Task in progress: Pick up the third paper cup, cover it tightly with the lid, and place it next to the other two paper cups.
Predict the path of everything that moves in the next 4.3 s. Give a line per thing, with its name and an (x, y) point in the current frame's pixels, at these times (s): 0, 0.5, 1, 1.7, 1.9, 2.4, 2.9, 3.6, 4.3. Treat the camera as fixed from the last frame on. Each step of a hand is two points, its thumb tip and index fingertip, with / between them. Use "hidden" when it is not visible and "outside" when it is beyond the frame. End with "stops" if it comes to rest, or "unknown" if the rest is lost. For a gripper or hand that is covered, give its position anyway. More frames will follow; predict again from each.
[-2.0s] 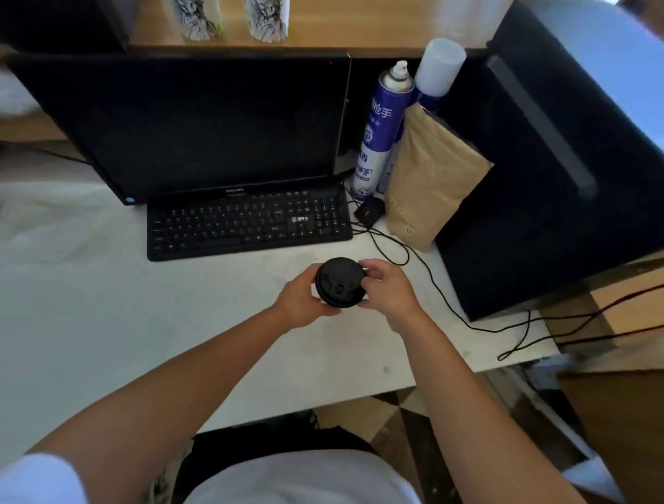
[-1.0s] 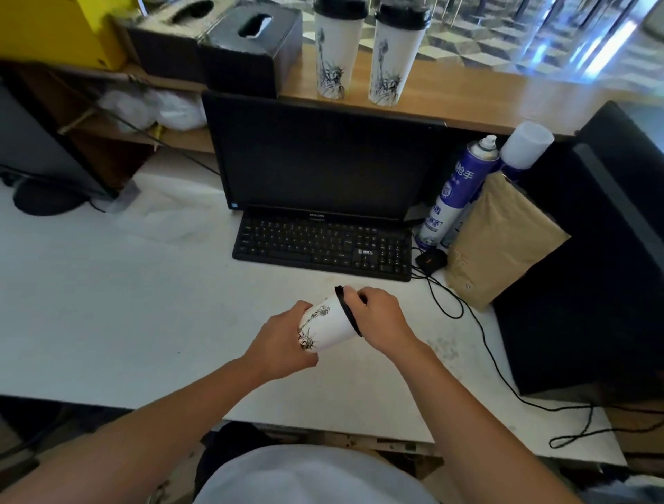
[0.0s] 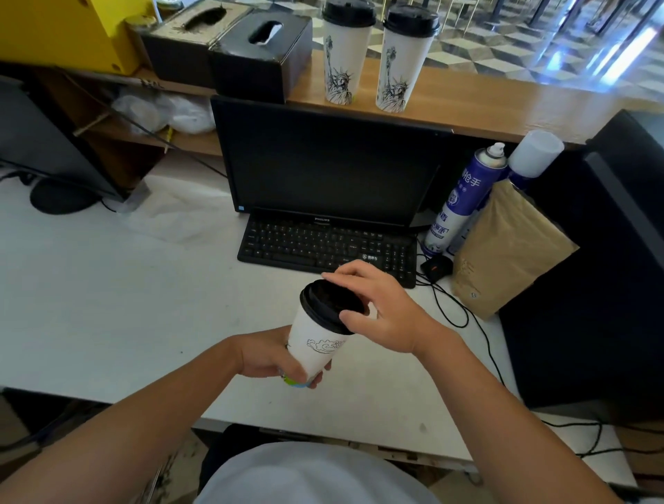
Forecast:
white paper cup with black lid: (320, 333) (327, 310) (325, 291) (329, 301) (332, 310) (329, 321) (327, 321) (327, 317) (318, 321)
left hand: (308, 382)/(333, 363) (326, 355)/(334, 317) (324, 322)/(318, 284) (333, 323)/(326, 285) (321, 323)/(326, 295) (306, 301)/(320, 301) (303, 301)/(320, 302) (301, 307)/(316, 296) (293, 302)/(296, 319)
right hand: (340, 309)/(323, 275) (333, 308)/(330, 268) (335, 264)/(349, 257) (359, 279)/(346, 275) (361, 291)/(346, 288) (353, 311)/(340, 306) (353, 312)/(338, 309) (357, 316)/(347, 314) (344, 312)/(328, 313)

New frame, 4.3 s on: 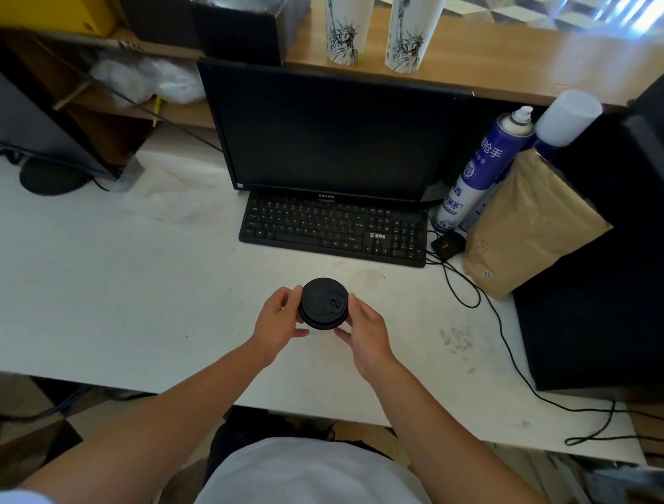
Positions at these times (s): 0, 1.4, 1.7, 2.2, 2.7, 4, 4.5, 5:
white paper cup with black lid: (324, 306) (303, 317) (292, 322) (297, 312) (314, 283) (333, 267) (338, 282) (410, 242)
left hand: (297, 287)/(301, 304) (285, 280)/(299, 293) (281, 282)/(299, 298) (253, 314)/(248, 297) (231, 326)/(212, 290) (234, 330)/(214, 290) (286, 314)/(282, 272) (406, 277)/(403, 230)
right hand: (351, 297)/(334, 297) (321, 314)/(316, 294) (291, 349)/(292, 294) (280, 340)/(300, 288) (303, 313)/(318, 256) (329, 289)/(325, 242) (312, 301)/(351, 261) (390, 268)/(423, 215)

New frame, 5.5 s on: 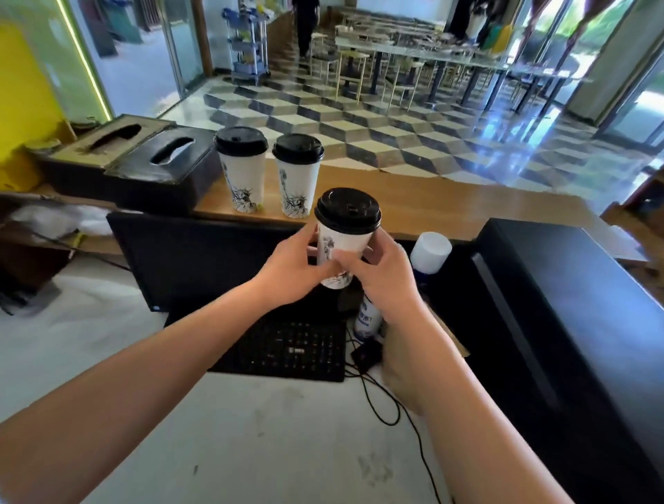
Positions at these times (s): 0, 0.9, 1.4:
white paper cup with black lid: (343, 239) (367, 184) (364, 187)
left hand: (349, 262)/(340, 230) (368, 204)/(360, 176) (360, 214)/(355, 190)
right hand: (335, 255)/(348, 231) (367, 202)/(375, 174) (359, 217)/(381, 181)

